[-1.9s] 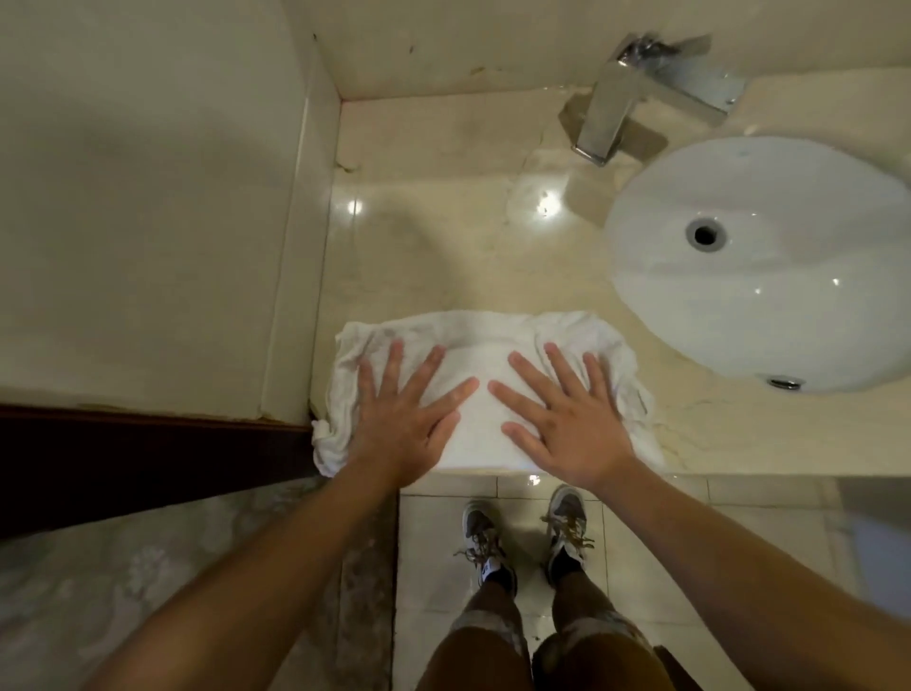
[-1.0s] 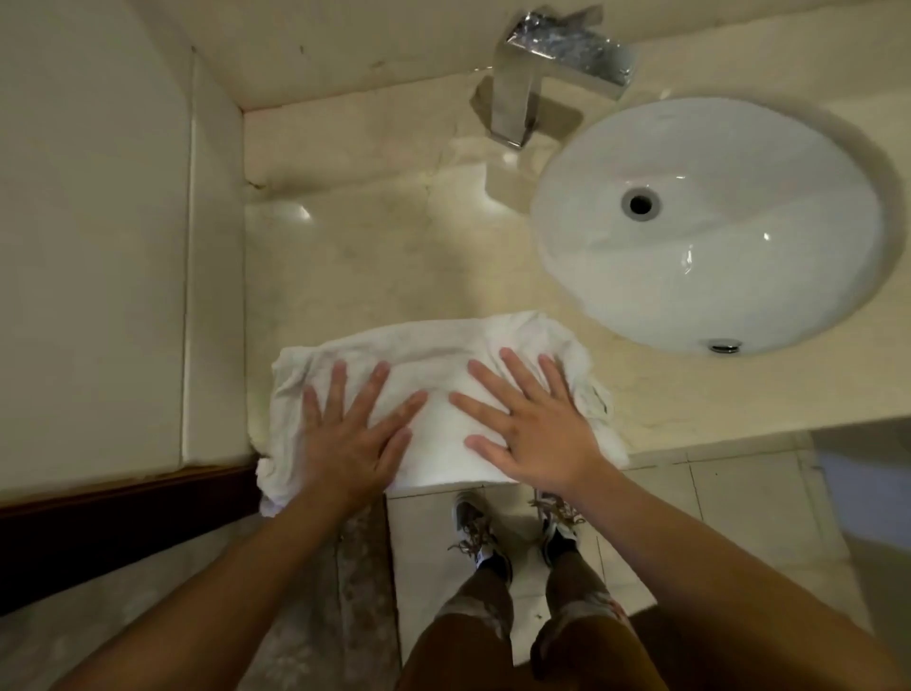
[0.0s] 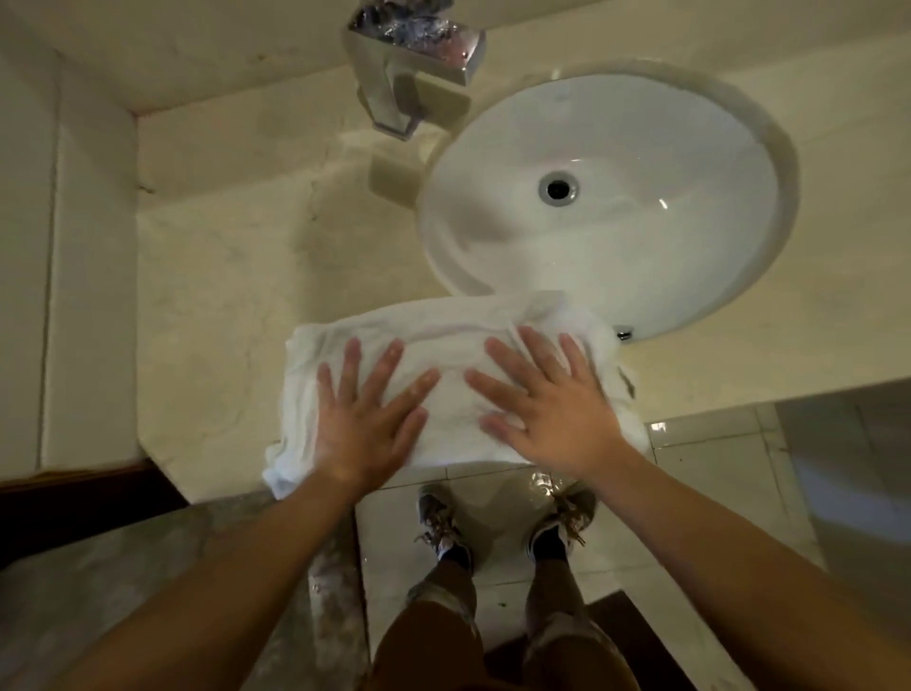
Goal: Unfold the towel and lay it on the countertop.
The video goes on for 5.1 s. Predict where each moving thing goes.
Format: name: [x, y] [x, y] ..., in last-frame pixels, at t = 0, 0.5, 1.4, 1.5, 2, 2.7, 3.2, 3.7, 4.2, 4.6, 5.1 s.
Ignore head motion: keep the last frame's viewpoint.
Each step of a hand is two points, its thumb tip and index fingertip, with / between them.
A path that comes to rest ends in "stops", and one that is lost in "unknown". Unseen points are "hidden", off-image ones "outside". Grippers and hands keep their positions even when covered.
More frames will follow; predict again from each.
white towel with red flower logo: [453, 382] [374, 404] [470, 393] [510, 391] [549, 389] [719, 356] [776, 340] [794, 331] [883, 296] [889, 301] outside
left hand: [421, 407]/[428, 366] [339, 432]/[350, 392] [441, 423]/[448, 382] [479, 417]/[484, 378] [517, 420]/[520, 379] [679, 395]/[684, 347] [739, 386]/[737, 337] [741, 393]/[740, 347] [845, 342]/[844, 289] [843, 357]/[844, 305] [870, 352]/[876, 301]
right hand: [488, 412]/[475, 364] [407, 431]/[393, 386] [511, 423]/[499, 376] [554, 420]/[540, 373] [587, 416]/[580, 369] [746, 361]/[734, 336] [809, 338]/[801, 295] [854, 293]/[895, 264] outside outside outside

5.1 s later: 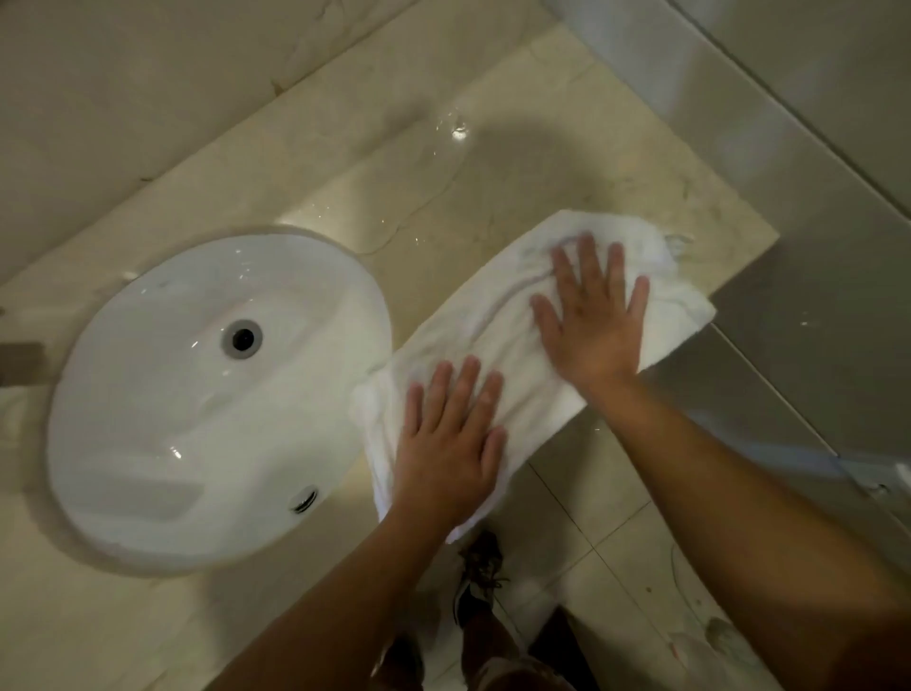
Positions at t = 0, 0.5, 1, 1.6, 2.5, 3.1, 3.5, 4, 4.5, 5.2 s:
white towel with red flower logo: [515, 356] [602, 294] [554, 343] [609, 275] [582, 243] [533, 191] [558, 249] [493, 145] [506, 181] [480, 154]
left hand: [496, 429]/[488, 375] [586, 352]/[579, 303] [529, 414]/[524, 361] [581, 316]/[564, 265] [552, 272]/[527, 237] [503, 215]/[478, 180] [530, 283]/[499, 242] [461, 171]/[453, 137] [475, 208]/[465, 174] [444, 182]/[438, 154]
right hand: [544, 295]/[569, 248] [639, 234]/[661, 197] [588, 283]/[613, 243] [644, 233]/[651, 192] [620, 209]/[615, 168] [565, 149]/[557, 108] [591, 215]/[582, 175] [523, 104]/[514, 75] [528, 144]/[517, 109] [508, 121]/[499, 88]

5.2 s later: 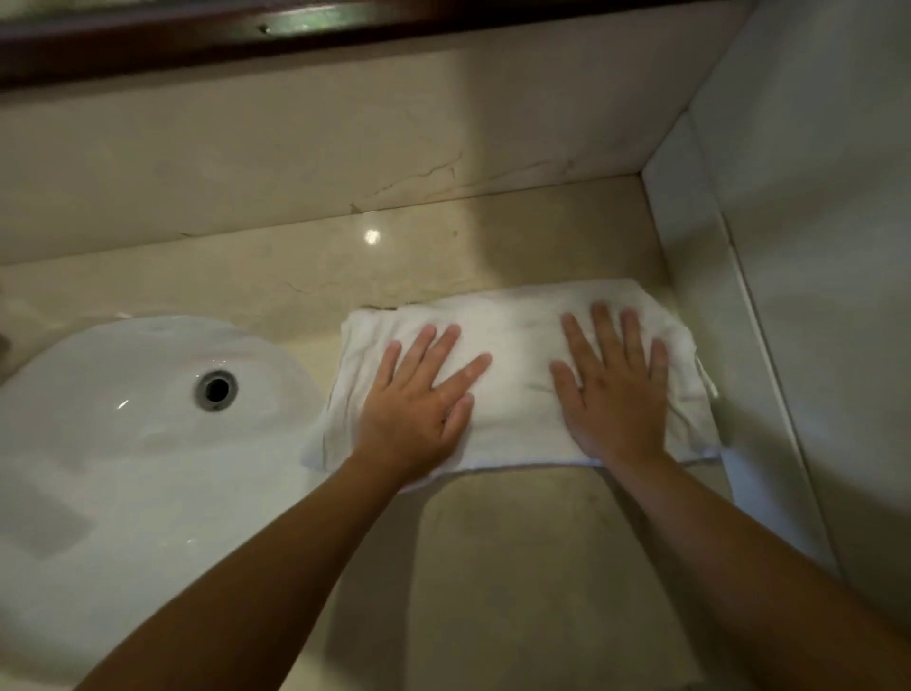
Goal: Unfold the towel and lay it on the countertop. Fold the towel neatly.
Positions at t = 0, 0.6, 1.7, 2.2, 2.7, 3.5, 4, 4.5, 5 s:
white towel with red flower logo: [515, 380] [511, 267] [478, 263] [458, 268] [389, 273] [301, 288] [328, 286] [255, 294] [130, 307]
left hand: [462, 394]/[474, 356] [468, 276]/[481, 240] [426, 274]/[442, 243] [407, 274]/[420, 240] [336, 284]/[357, 253] [246, 295]/[271, 256] [265, 292]/[294, 253] [192, 297]/[218, 257] [55, 312]/[92, 282]
right hand: [561, 366]/[574, 319] [556, 248]/[566, 209] [518, 240]/[536, 198] [495, 250]/[508, 208] [418, 251]/[447, 210] [338, 264]/[360, 216] [371, 270]/[394, 228] [295, 280]/[321, 234] [159, 295]/[184, 245]

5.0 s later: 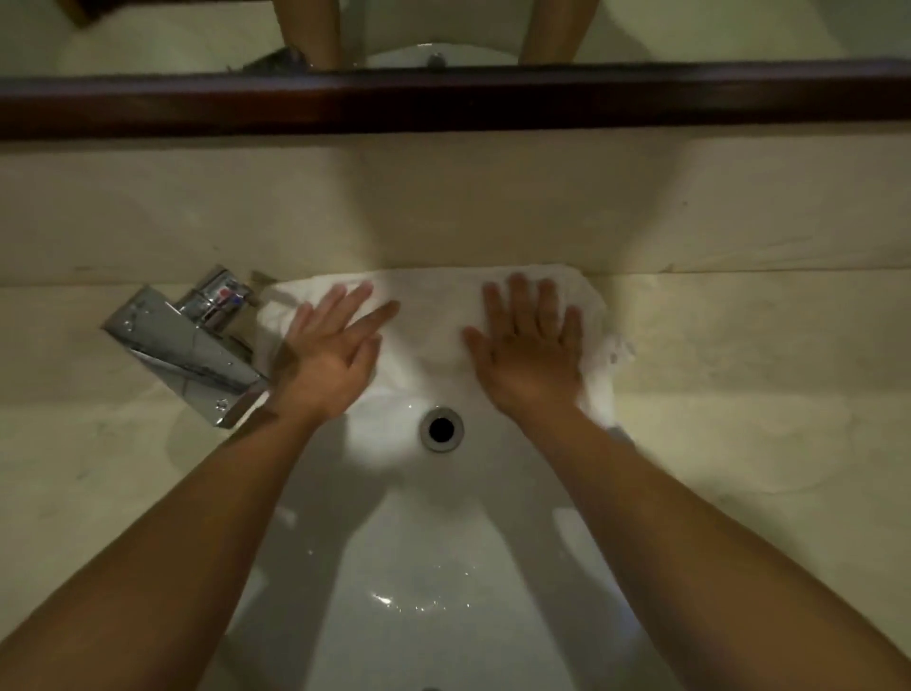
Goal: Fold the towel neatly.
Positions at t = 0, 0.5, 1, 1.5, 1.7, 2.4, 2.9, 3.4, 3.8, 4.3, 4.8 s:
white towel with red flower logo: [433, 338] [454, 342] [584, 330] [763, 348] [733, 364] [809, 351] [809, 414] [817, 375] [822, 366] [837, 452] [817, 371]
left hand: [374, 335]/[391, 308] [356, 318]/[318, 287] [457, 310]/[429, 284] [670, 404]/[656, 351] [696, 365]/[667, 329] [797, 339]/[769, 280] [798, 408]/[761, 345] [806, 371]/[781, 310] [811, 354]/[781, 296] [812, 451]/[779, 382] [801, 370]/[770, 311]
right hand: [472, 330]/[493, 284] [525, 318]/[565, 272] [721, 333]/[725, 279] outside [905, 369]/[877, 352] [867, 325]/[866, 285] [862, 400]/[862, 357] [876, 361]/[888, 323] [886, 346]/[894, 312] [891, 437]/[899, 389] [872, 359]/[878, 321]

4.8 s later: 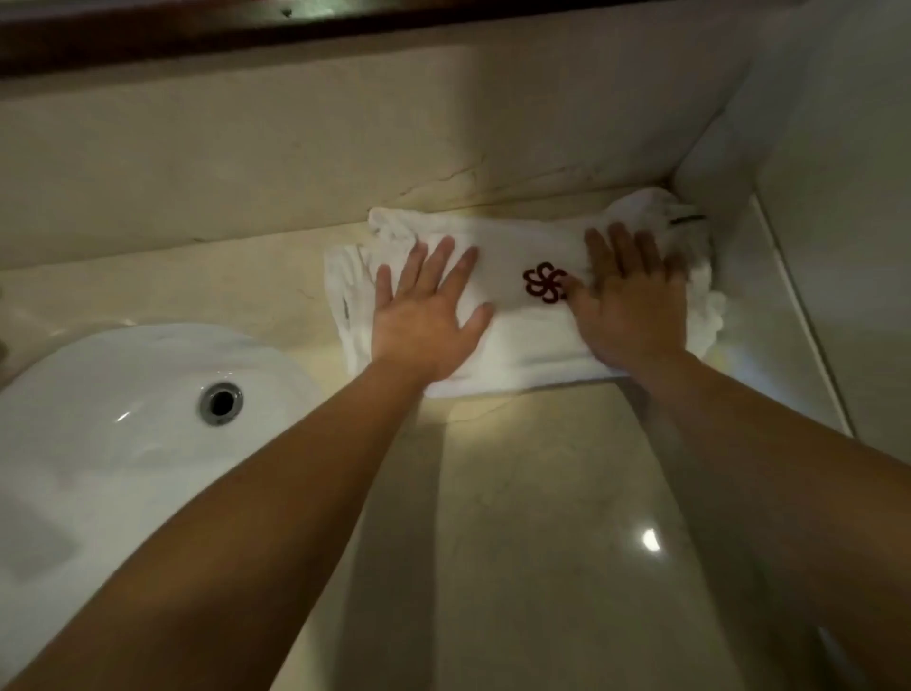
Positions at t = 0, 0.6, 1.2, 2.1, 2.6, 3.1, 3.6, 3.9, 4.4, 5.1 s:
white towel with red flower logo: [524, 301] [508, 318] [474, 390] [487, 402] [523, 462] [539, 349] [549, 424] [548, 408] [559, 466] [573, 511]
left hand: [488, 302]/[469, 246] [463, 317]/[446, 261] [425, 383]/[409, 324] [438, 398]/[415, 337] [485, 466]/[466, 398] [511, 351]/[487, 292] [516, 426]/[489, 362] [523, 417]/[530, 365] [549, 494]/[536, 420] [560, 530]/[554, 459]
right hand: [568, 283]/[593, 243] [548, 299]/[574, 257] [509, 373]/[543, 326] [524, 379]/[549, 326] [581, 442]/[605, 387] [595, 333]/[615, 286] [602, 396]/[616, 341] [593, 399]/[607, 335] [598, 477]/[602, 408] [622, 515]/[626, 453]

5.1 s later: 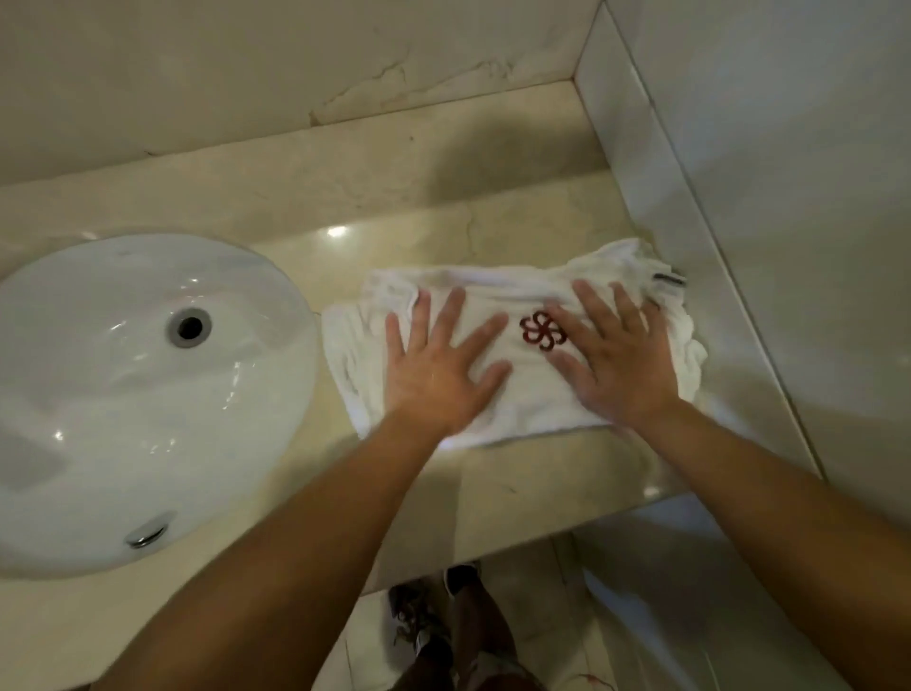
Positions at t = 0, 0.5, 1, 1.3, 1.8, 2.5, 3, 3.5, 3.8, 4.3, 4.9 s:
white towel with red flower logo: [515, 350] [491, 450] [539, 412] [438, 472] [557, 448] [449, 440] [361, 532] [418, 514] [245, 571] [330, 532] [206, 588]
left hand: [504, 360]/[495, 307] [474, 472]/[469, 413] [536, 428]/[524, 368] [411, 486]/[410, 432] [535, 475]/[533, 419] [410, 451]/[406, 395] [312, 575]/[311, 512] [379, 555]/[375, 492] [183, 624]/[191, 563] [283, 583]/[280, 521] [159, 643]/[160, 575]
right hand: [555, 349]/[555, 302] [529, 453]/[536, 399] [590, 414]/[592, 362] [485, 473]/[489, 414] [603, 451]/[607, 405] [481, 439]/[487, 383] [400, 545]/[407, 478] [459, 527]/[469, 464] [280, 586]/[289, 519] [370, 540]/[379, 473] [269, 608]/[275, 536]

